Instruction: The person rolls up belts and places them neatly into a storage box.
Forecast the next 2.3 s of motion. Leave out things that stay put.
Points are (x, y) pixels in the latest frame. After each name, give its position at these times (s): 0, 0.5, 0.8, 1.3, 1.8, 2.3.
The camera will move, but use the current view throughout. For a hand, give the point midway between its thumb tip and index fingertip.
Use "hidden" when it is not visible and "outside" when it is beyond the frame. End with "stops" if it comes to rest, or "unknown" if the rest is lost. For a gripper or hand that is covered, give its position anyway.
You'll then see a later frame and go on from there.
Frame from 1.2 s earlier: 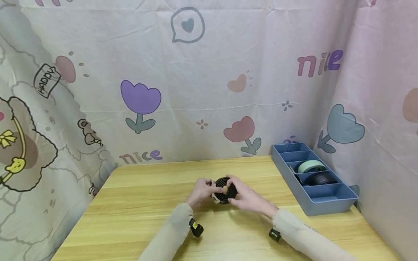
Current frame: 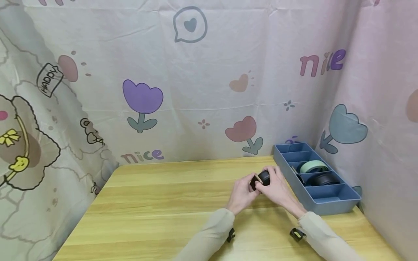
black belt with gold buckle: (261, 181) (287, 179) (304, 180) (325, 185) (322, 192) (321, 193)
left hand: (257, 187) (280, 189) (292, 194) (308, 208) unknown
right hand: (257, 179) (284, 176) (300, 177) (323, 181) (314, 190) (316, 188)

